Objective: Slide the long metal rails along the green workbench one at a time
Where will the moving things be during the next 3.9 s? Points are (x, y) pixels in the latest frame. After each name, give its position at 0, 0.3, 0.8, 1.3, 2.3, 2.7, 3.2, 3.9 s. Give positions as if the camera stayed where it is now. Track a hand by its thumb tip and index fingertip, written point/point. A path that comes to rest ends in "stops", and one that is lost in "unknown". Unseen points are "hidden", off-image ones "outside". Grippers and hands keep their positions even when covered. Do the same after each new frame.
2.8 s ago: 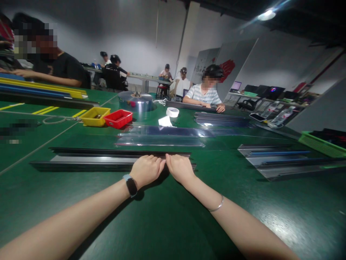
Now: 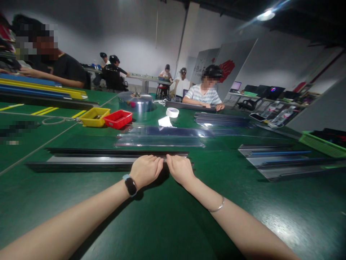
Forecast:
long black metal channel rail: (114, 160) (114, 160) (114, 160) (113, 160) (110, 160) stops

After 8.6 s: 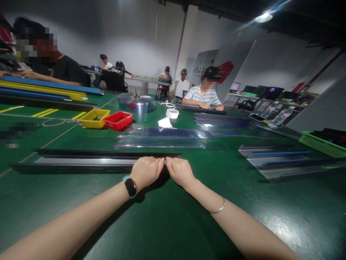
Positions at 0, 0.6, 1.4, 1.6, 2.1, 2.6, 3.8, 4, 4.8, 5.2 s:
long black metal channel rail: (104, 162) (104, 162) (104, 161) (103, 161) (102, 161) (101, 161) (98, 161) stops

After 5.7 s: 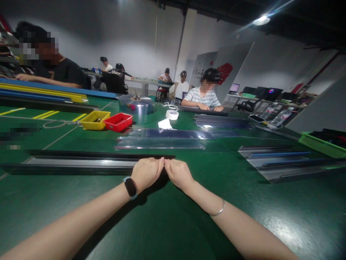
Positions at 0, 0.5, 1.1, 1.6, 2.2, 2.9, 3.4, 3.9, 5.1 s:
long black metal channel rail: (97, 162) (98, 163) (111, 166) (109, 165) (118, 164) (148, 165) (147, 164) (160, 164) (178, 166)
left hand: (163, 163)/(158, 167) (162, 163)/(158, 165) (160, 166)/(154, 168) (160, 165)/(154, 169) (159, 166)/(154, 168) (160, 167)/(156, 170) (159, 168)/(155, 171) (161, 169)/(157, 169) (164, 178)/(168, 172)
right hand: (166, 162)/(167, 168) (165, 160)/(166, 165) (177, 158)/(178, 164) (173, 159)/(176, 166) (175, 163)/(175, 169) (197, 160)/(200, 167) (189, 162)/(192, 167) (202, 165)/(201, 167) (179, 165)/(182, 166)

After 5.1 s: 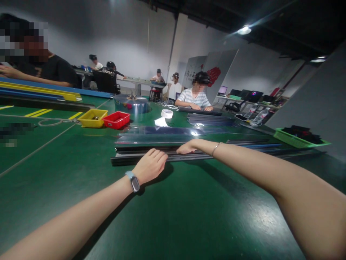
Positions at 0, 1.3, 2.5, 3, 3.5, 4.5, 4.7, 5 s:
long black metal channel rail: (176, 155) (171, 153) (171, 154) (170, 152) (169, 152) (185, 142) (191, 141) (200, 137)
left hand: (165, 163)/(168, 159) (168, 175)/(171, 172) (167, 175)/(168, 173) (164, 175)/(170, 172) (165, 176)/(172, 168) (166, 170)/(167, 170) (155, 152)/(159, 148) (147, 148)/(147, 142)
right hand: (177, 155)/(179, 155) (144, 156)/(147, 158) (122, 156)/(125, 160) (106, 153)/(116, 157) (104, 165)/(113, 163) (149, 151)/(153, 153) (160, 149)/(164, 150) (173, 143)/(179, 146)

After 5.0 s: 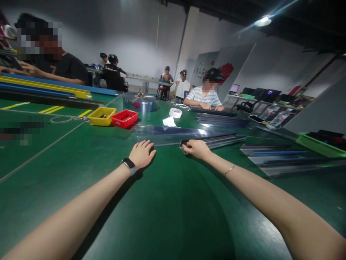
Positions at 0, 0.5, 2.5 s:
long black metal channel rail: (214, 142) (241, 138) (302, 180)
left hand: (156, 151)/(155, 144) (152, 151)/(150, 144) (147, 149)/(149, 141)
right hand: (184, 146)/(189, 150) (210, 133)/(214, 138) (268, 190)/(266, 179)

